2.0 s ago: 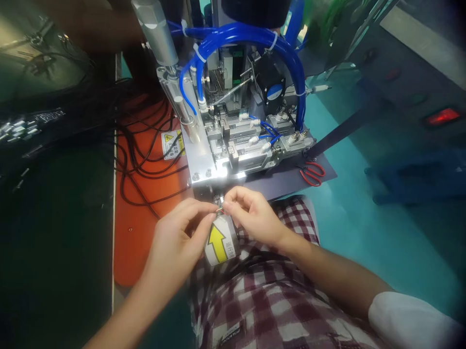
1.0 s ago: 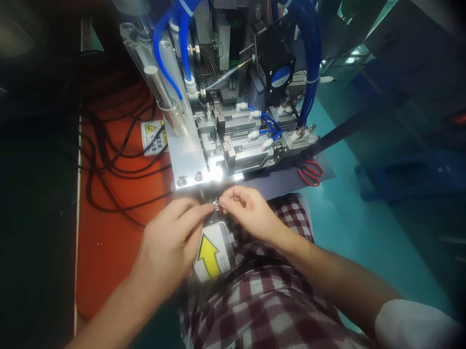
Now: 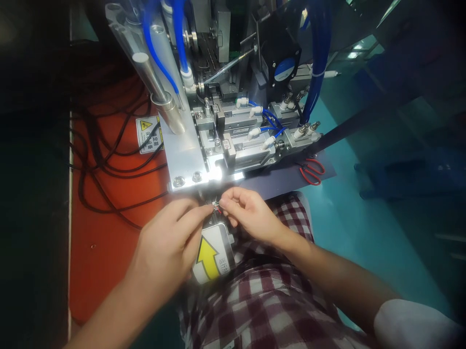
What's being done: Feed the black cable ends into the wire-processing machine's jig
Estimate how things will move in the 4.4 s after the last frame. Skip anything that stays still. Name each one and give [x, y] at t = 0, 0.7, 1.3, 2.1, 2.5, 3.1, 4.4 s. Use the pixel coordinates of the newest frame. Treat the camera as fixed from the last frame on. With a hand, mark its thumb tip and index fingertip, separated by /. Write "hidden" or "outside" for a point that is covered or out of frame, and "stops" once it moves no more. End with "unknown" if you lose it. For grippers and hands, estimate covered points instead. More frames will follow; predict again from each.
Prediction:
right hand: [212, 204]/[224, 210] [216, 203]/[224, 210] [220, 199]/[226, 210] [225, 213]/[224, 219] [230, 205]/[230, 210] [224, 204]/[226, 209] [222, 202]/[224, 205]

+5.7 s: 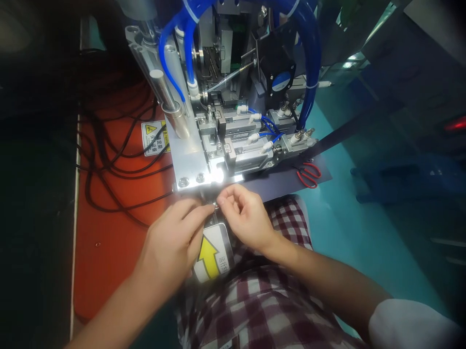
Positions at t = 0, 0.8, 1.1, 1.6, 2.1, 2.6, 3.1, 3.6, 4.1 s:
single black cable: [214, 207] [212, 207] [211, 207] [211, 207] [210, 209] [211, 208] [191, 217] [193, 216] [212, 211]
left hand: [201, 218]/[214, 209] [200, 217]/[210, 211] [193, 221]/[205, 210] [192, 219]/[207, 209] [191, 222]/[204, 213] [190, 219]/[206, 211] [162, 229]/[171, 227] [149, 243]/[173, 224] [201, 231]/[213, 214]

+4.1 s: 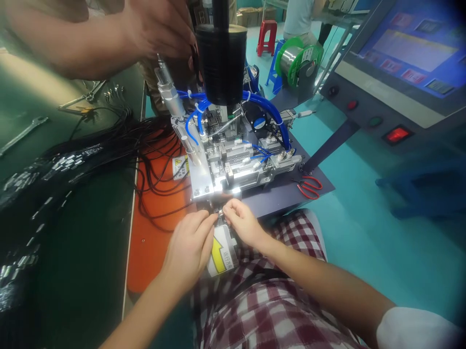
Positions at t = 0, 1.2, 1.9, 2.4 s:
single black cable: [218, 214] [201, 221] [196, 223] [199, 220]
left hand: [209, 228]/[218, 217] [165, 245]/[177, 229] [174, 228]/[174, 233] [167, 235]/[180, 229]
right hand: [222, 207]/[229, 217] [232, 205]/[232, 217] [234, 208]/[236, 220] [242, 208]/[243, 221]

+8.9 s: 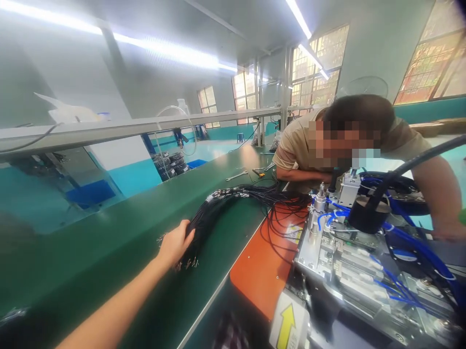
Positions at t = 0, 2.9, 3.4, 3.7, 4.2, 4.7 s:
bundle of black cables: hidden [171, 215] [171, 240] [175, 243] [177, 240] [180, 242]

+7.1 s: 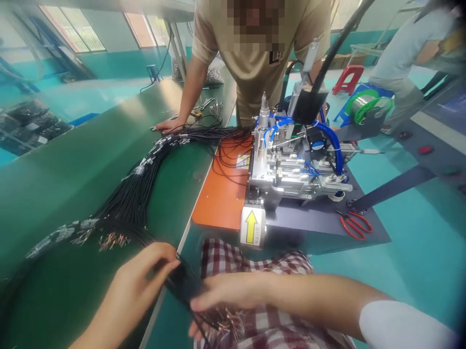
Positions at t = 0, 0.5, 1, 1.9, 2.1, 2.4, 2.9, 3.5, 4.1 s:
bundle of black cables: [79, 229] [78, 231] [78, 232] [74, 230] [75, 229] [74, 229] [72, 231] [73, 231] [68, 232]
left hand: [178, 264]/[175, 263] [196, 274]/[197, 285] [188, 278]/[186, 295] [185, 263]/[180, 261] [190, 256]/[189, 259] [180, 258]/[191, 268] [171, 264]/[181, 287] [155, 273]/[171, 292] [183, 311]/[198, 266]
right hand: [182, 318]/[194, 326] [222, 271]/[215, 288] [219, 265]/[214, 287] [177, 267]/[188, 282] [185, 274]/[188, 288] outside/[186, 311] [166, 246]/[164, 241] [160, 249]/[169, 258] [205, 255]/[206, 268]

